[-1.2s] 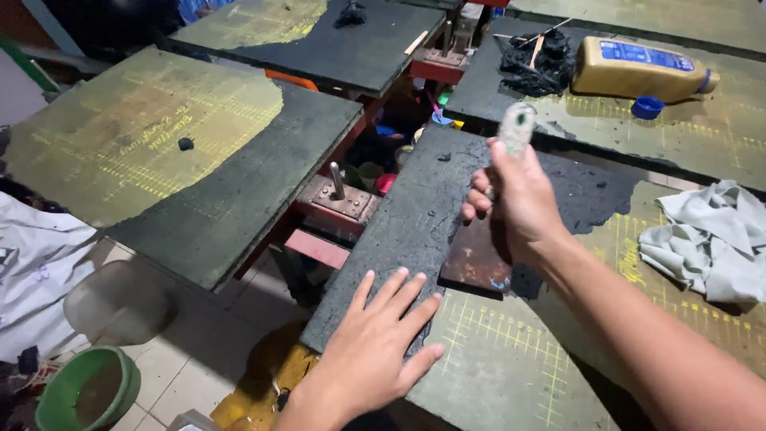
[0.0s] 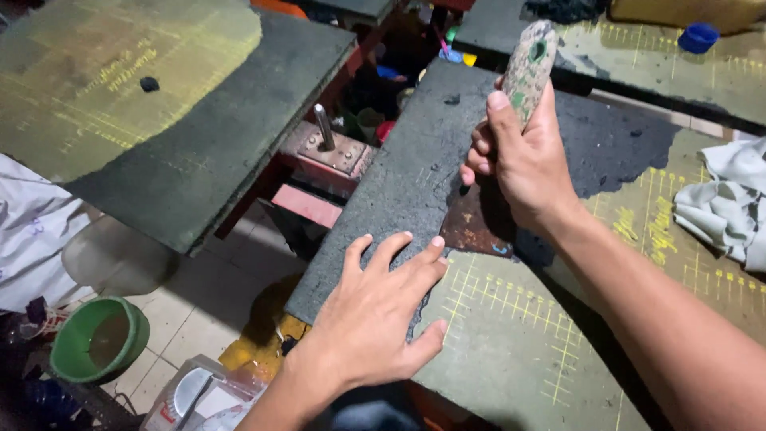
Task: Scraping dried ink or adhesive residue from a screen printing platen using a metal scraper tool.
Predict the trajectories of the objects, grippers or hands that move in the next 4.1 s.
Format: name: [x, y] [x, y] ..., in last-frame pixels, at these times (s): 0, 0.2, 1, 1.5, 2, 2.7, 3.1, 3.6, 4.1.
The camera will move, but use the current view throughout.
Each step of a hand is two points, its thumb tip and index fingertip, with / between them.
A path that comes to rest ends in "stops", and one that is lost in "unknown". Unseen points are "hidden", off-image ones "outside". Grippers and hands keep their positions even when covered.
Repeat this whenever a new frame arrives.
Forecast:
rusty metal scraper with paint-crusted handle: [503, 156] [501, 156] [503, 153] [514, 156] [516, 162] [518, 162] [516, 166] [511, 157] [510, 159]
left hand: [443, 325]/[440, 270] [440, 325]/[440, 272] [442, 329]/[435, 263] [437, 319]/[432, 263] [430, 313]/[435, 262] [430, 290]/[438, 258] [430, 290]/[435, 244] [433, 309]/[434, 255] [437, 306]/[433, 251]
right hand: [490, 95]/[501, 94] [489, 99]/[501, 90] [484, 95]/[507, 84] [526, 68]/[513, 84] [517, 89]/[512, 93] [529, 88]/[525, 100] [520, 95]/[523, 75] [515, 81]/[516, 89] [509, 93]/[509, 90]

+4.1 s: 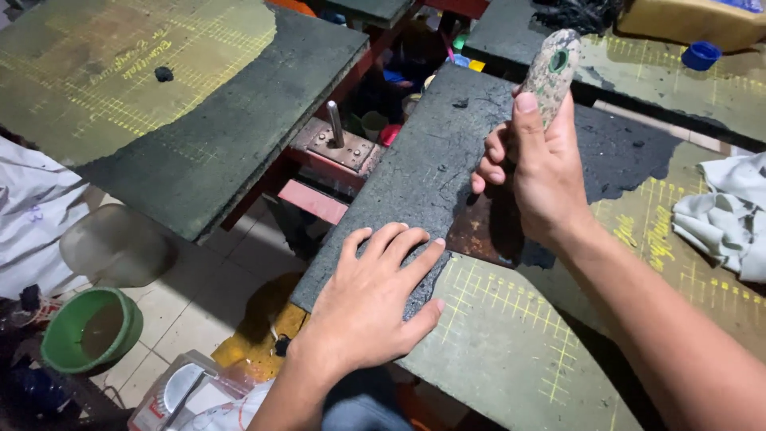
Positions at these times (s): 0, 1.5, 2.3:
right hand: [520, 97]/[519, 95] [547, 83]/[536, 96] [545, 90]/[534, 84]

